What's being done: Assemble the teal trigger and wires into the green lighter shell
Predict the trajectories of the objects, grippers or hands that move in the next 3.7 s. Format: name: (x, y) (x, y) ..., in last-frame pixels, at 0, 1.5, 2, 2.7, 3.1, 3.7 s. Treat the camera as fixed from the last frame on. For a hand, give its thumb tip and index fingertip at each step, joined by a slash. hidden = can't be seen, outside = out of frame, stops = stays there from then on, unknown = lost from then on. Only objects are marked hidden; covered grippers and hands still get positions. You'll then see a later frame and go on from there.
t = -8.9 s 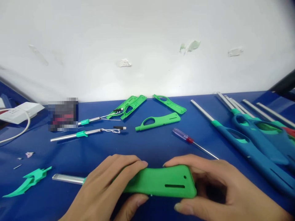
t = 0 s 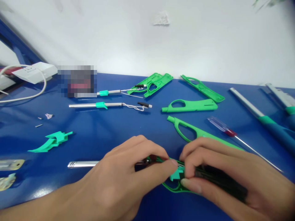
green lighter shell with metal nozzle: (181, 186) (191, 194) (190, 191) (189, 187) (192, 190) (199, 190)
teal trigger: (176, 174) (181, 180) (179, 175) (177, 173) (180, 181) (181, 181)
black igniter with white wires: hidden hidden (203, 191) (200, 186) (200, 191) (197, 180)
left hand: (155, 163)/(180, 164) (164, 162)/(177, 178) (144, 160)/(182, 170) (146, 155)/(181, 170) (161, 167)/(182, 179) (163, 170)/(180, 176)
right hand: (180, 171)/(184, 176) (183, 170)/(190, 185) (185, 171)/(185, 178) (175, 168)/(182, 164) (178, 169)/(185, 186) (199, 162)/(202, 164)

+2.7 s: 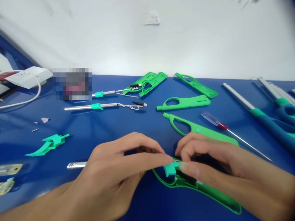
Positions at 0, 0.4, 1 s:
green lighter shell with metal nozzle: (183, 181) (185, 184) (191, 182)
teal trigger: (171, 169) (174, 176) (174, 175)
black igniter with white wires: (194, 180) (193, 184) (189, 173)
left hand: (141, 153)/(175, 165) (155, 164)/(175, 173) (156, 166)/(175, 171)
right hand: (170, 163)/(177, 160) (172, 165)/(180, 180) (190, 156)/(194, 158)

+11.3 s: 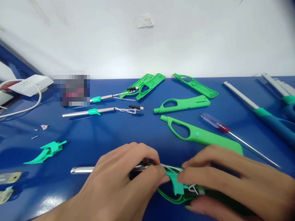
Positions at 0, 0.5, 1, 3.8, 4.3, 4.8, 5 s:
left hand: (156, 161)/(164, 175) (138, 171)/(167, 178) (151, 164)/(165, 174) unknown
right hand: (192, 191)/(179, 182) (190, 191)/(176, 182) (173, 200)/(165, 175) (151, 143)/(146, 130) unknown

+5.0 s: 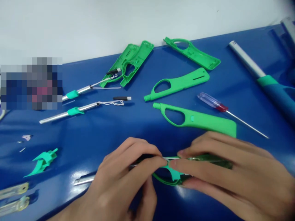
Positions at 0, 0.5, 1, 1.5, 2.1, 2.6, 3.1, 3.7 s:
left hand: (144, 163)/(168, 164) (156, 161)/(166, 167) (152, 157)/(163, 171) (157, 161)/(164, 173) (159, 168)/(169, 172) (156, 168)/(168, 172) (155, 164)/(167, 173) (156, 163)/(166, 170)
right hand: (192, 167)/(167, 161) (184, 176)/(171, 173) (186, 181)/(173, 168) (184, 182)/(173, 169) (178, 163)/(175, 172) (179, 162)/(176, 169) (180, 165)/(178, 169) (181, 165)/(180, 171)

